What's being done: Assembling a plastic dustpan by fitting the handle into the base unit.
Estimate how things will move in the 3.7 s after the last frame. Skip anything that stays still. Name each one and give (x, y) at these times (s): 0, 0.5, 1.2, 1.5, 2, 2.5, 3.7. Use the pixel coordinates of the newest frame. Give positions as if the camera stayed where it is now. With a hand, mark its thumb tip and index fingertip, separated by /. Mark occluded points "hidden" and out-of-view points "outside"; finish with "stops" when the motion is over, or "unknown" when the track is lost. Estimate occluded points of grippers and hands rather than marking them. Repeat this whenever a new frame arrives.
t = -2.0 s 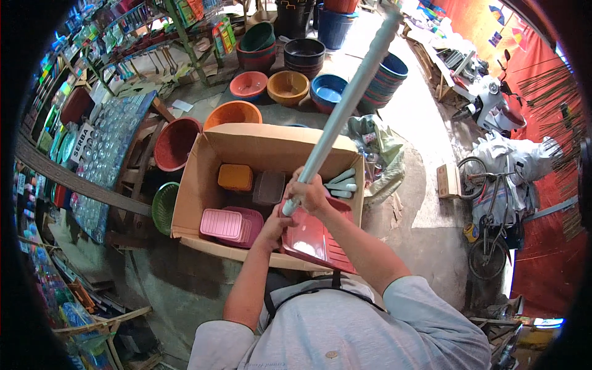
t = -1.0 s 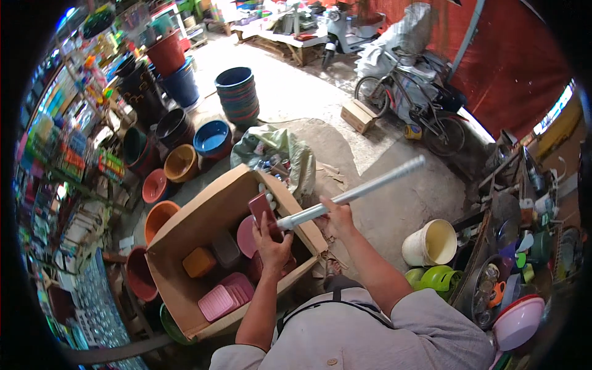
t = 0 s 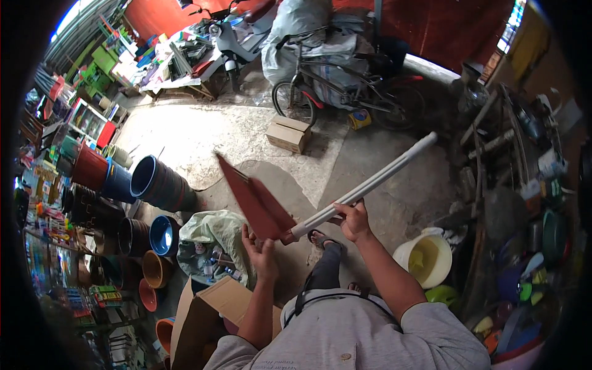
red dustpan with pale blue handle: (291, 213) (230, 111) (180, 61) (176, 49) (183, 42) (185, 46) (186, 52)
left hand: (271, 240)/(248, 223) (220, 162)/(231, 161) (185, 100)/(197, 97) (180, 82)/(190, 80) (186, 63)/(191, 67) (194, 56)/(196, 61) (191, 71)/(190, 70)
right hand: (338, 204)/(344, 195) (258, 120)/(260, 112) (183, 60)/(184, 59) (176, 51)/(177, 49) (184, 45)/(186, 44) (189, 51)/(191, 50) (188, 61)/(189, 60)

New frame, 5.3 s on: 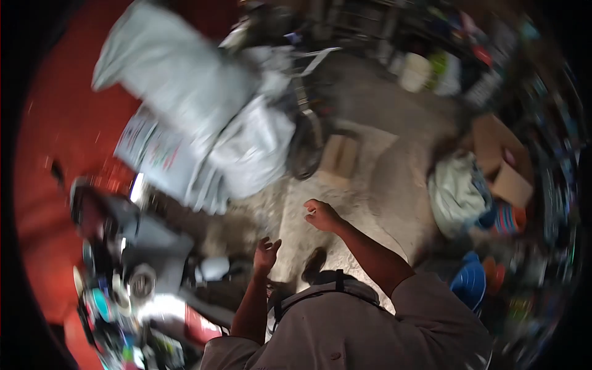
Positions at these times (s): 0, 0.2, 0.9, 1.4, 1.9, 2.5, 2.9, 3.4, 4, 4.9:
pale blue dustpan handle: hidden hidden hidden hidden hidden hidden (489, 157) (489, 157) (489, 159) (505, 151)
left hand: (282, 242)/(269, 238) (336, 197)/(323, 187) (419, 123)/(413, 114) (450, 95)/(443, 89) (465, 85)/(462, 83) (496, 111)/(495, 113) (510, 127)/(511, 132) (507, 146)/(507, 153) (499, 155)/(498, 162) (493, 162)/(491, 164)
right hand: (307, 219)/(307, 207) (375, 189)/(380, 181) (427, 218)/(429, 218) (456, 148)/(455, 147) (482, 108)/(482, 112) (502, 137)/(502, 141) (509, 137)/(507, 141) (502, 146)/(499, 149) (488, 151)/(487, 154) (503, 141)/(502, 144)

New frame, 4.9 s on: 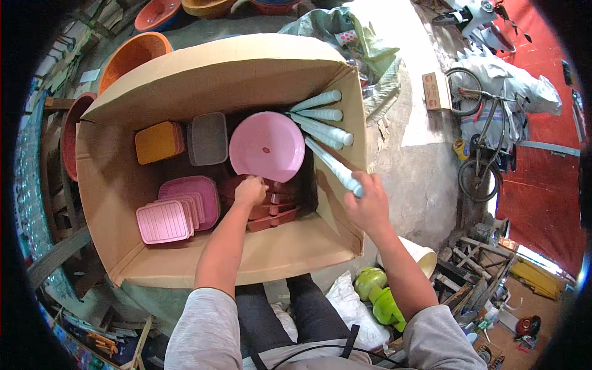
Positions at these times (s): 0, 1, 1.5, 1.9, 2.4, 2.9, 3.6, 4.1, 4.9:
red plastic dustpan base: (265, 187) (261, 190) (263, 195) (259, 189) (266, 199) (254, 197) (228, 183) (246, 176) (326, 242)
pale blue dustpan handle: (333, 166) (350, 184) (349, 164) (371, 166) (400, 177) (424, 185) (488, 185) (505, 92) hidden
left hand: (260, 188)/(258, 185) (246, 185)/(245, 181) (258, 202)/(244, 191) (256, 188)/(241, 184) (261, 222)/(246, 195) (230, 236)/(229, 226) (203, 245)/(203, 241) (207, 252)/(214, 252) (284, 276)/(222, 238)
right hand: (353, 194)/(357, 177) (422, 185)/(423, 177) (463, 158)/(447, 144) (519, 163)/(491, 146) (541, 158)/(519, 148) (571, 145)/(550, 136) unknown

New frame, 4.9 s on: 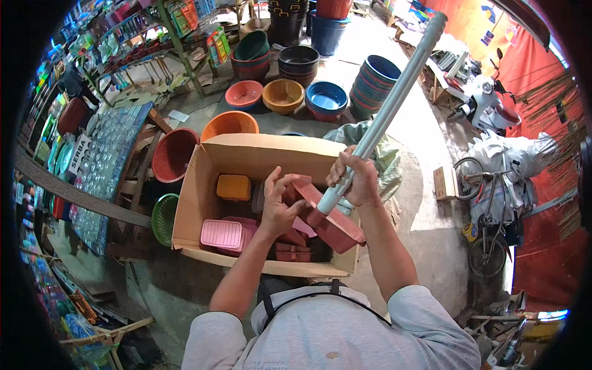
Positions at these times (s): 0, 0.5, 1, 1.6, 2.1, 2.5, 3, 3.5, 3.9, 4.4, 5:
red plastic dustpan base: (326, 216) (306, 216) (313, 225) (310, 228) (266, 202) (280, 184) (284, 185) (270, 204) (290, 161) (329, 196) (340, 213)
pale blue dustpan handle: (384, 116) (394, 131) (403, 137) (405, 154) (367, 193) (360, 224) (319, 223) (358, 228) (373, 244) (332, 271) (425, 280)
left hand: (309, 205)/(299, 182) (302, 219)/(265, 190) (294, 216)/(280, 188) (289, 211)/(284, 194) (279, 214)/(264, 180) (287, 217)/(290, 177) (280, 210)/(284, 179) (254, 209)/(250, 179) (280, 191)/(279, 191) (286, 230)/(281, 211) (328, 213)/(317, 203)
right hand: (348, 154)/(349, 159) (320, 172)/(326, 180) (321, 194)/(329, 189) (321, 187)/(328, 191) (312, 217)/(313, 198) (310, 213)/(316, 210) (312, 236)/(313, 218) (397, 245)/(402, 239) (404, 258)/(403, 257) (350, 305)/(360, 301) (448, 298)/(465, 288)

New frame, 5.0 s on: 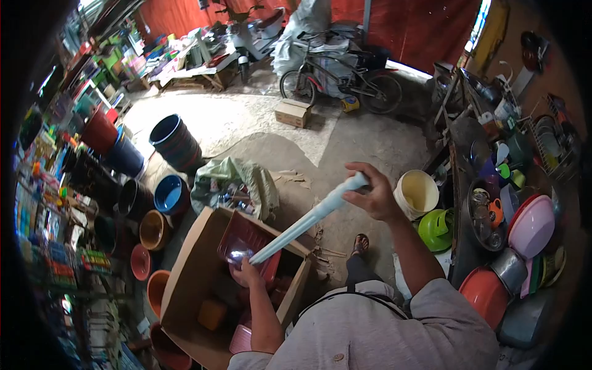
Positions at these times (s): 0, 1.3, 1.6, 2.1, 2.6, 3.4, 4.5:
red plastic dustpan base: (250, 246) (279, 128) (277, 111) (252, 95) (239, 76) (224, 49) (224, 58)
pale blue dustpan handle: (310, 219) (306, 27) (272, 12) (234, 7) (215, 11) (207, 19) (205, 26)
left hand: (244, 258)/(235, 261) (264, 107)/(266, 113) (260, 93)/(263, 99) (239, 80)/(243, 85) (228, 64)/(230, 67) (216, 39)/(216, 41) (206, 35)/(205, 32)
right hand: (346, 197)/(349, 171) (315, 49)/(315, 47) (275, 54)/(276, 53) (240, 49)/(241, 48) (224, 40)/(225, 38) (215, 35)/(216, 34) (213, 44)/(215, 43)

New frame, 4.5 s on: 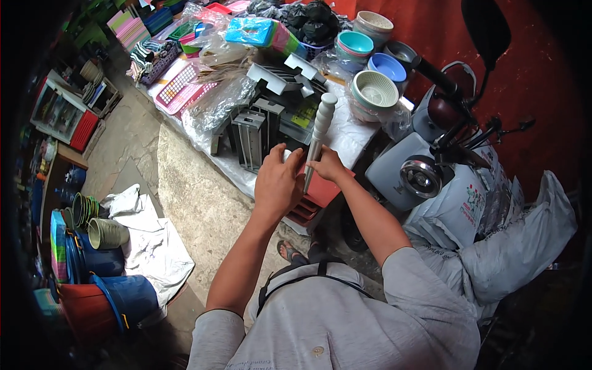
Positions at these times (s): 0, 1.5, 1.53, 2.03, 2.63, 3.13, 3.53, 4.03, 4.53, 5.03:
red plastic dustpan base: (319, 187) (322, 179) (322, 180) (323, 173) (319, 174) (319, 174) hidden hidden hidden hidden
pale blue dustpan handle: (317, 141) (316, 143) (316, 143) (304, 159) (339, 172) hidden hidden hidden hidden hidden
left hand: (300, 176)/(299, 147) (300, 178)/(301, 150) (300, 178)/(301, 150) (301, 180)/(297, 143) (357, 229)/(371, 207) (409, 342)/(421, 338) outside outside outside outside
right hand: (309, 165)/(313, 152) (307, 174)/(310, 162) (307, 174)/(310, 161) (300, 184)/(298, 169) (346, 247)/(353, 238) (393, 339)/(398, 340) outside outside outside outside

